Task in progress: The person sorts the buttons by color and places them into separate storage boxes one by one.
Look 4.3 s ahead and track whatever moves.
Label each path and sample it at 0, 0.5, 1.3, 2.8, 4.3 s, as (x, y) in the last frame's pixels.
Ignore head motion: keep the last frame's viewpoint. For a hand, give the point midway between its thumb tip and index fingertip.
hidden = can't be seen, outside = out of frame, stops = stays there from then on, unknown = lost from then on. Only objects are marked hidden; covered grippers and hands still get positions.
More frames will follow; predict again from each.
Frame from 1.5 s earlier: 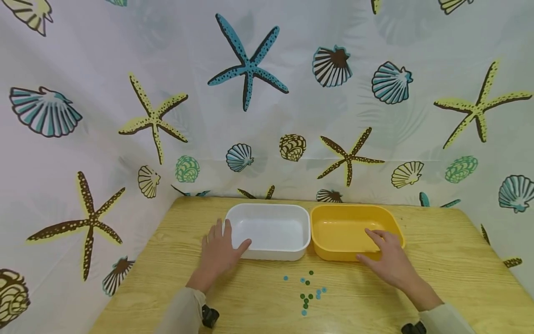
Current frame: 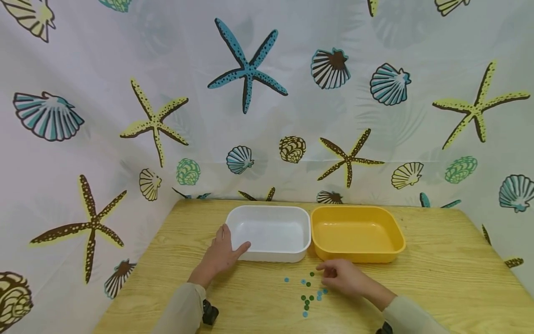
small green button: (312, 274) (312, 274) (315, 279) (316, 269) (307, 236)
right hand: (299, 264) (295, 263) (296, 268) (297, 259) (289, 230)

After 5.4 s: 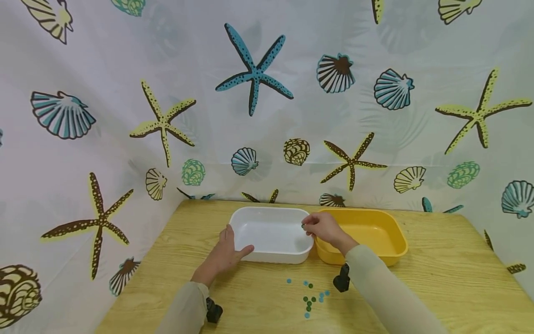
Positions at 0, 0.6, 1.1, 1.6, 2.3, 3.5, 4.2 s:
small green button: (303, 225) (302, 227) (301, 237) stops
right hand: (285, 220) (285, 217) (288, 219) (292, 230) (296, 262) (294, 272) (292, 276)

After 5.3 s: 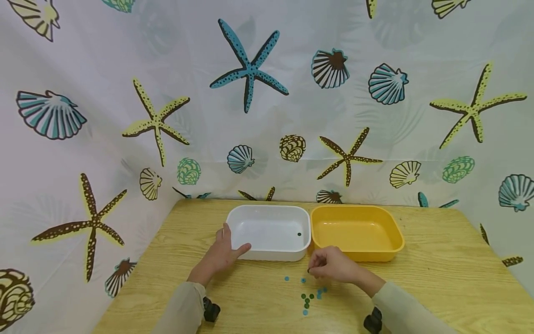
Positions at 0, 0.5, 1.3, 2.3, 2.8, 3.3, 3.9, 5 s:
small green button: (309, 270) (306, 260) (305, 238) (296, 230) (295, 227) (293, 225) hidden (294, 236)
right hand: (291, 261) (288, 251) (288, 231) (280, 223) (278, 221) (276, 219) (275, 217) (286, 238)

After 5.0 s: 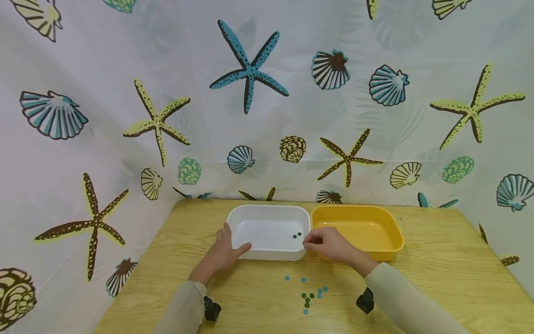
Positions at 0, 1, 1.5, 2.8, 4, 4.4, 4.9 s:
small green button: (312, 295) (312, 295) (312, 295) (312, 295) (309, 264) (307, 247) (304, 234)
right hand: (286, 238) (292, 279) (291, 281) (292, 281) (291, 254) (288, 238) (286, 226)

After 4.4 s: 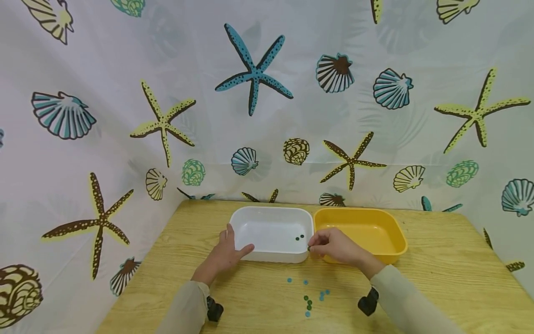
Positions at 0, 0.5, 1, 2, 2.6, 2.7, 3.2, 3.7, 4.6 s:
small green button: (310, 249) (307, 236) (306, 227) (303, 220) (301, 232) stops
right hand: (291, 240) (289, 228) (289, 220) (286, 214) (285, 213) (285, 213) (289, 221) (294, 240) (290, 275)

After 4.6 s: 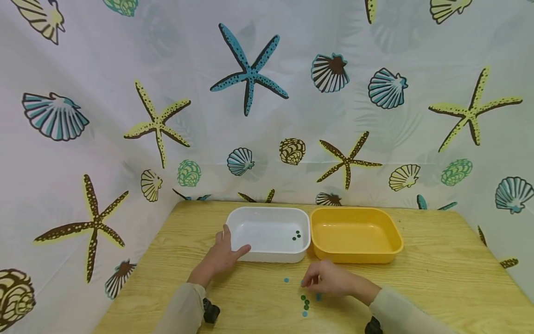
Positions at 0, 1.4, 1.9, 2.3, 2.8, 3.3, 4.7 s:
small green button: (303, 298) (303, 297) (304, 294) (305, 290) (307, 275) (311, 261) (295, 231)
right hand: (287, 275) (284, 282) (286, 280) (288, 277) (289, 264) (293, 251) (278, 225)

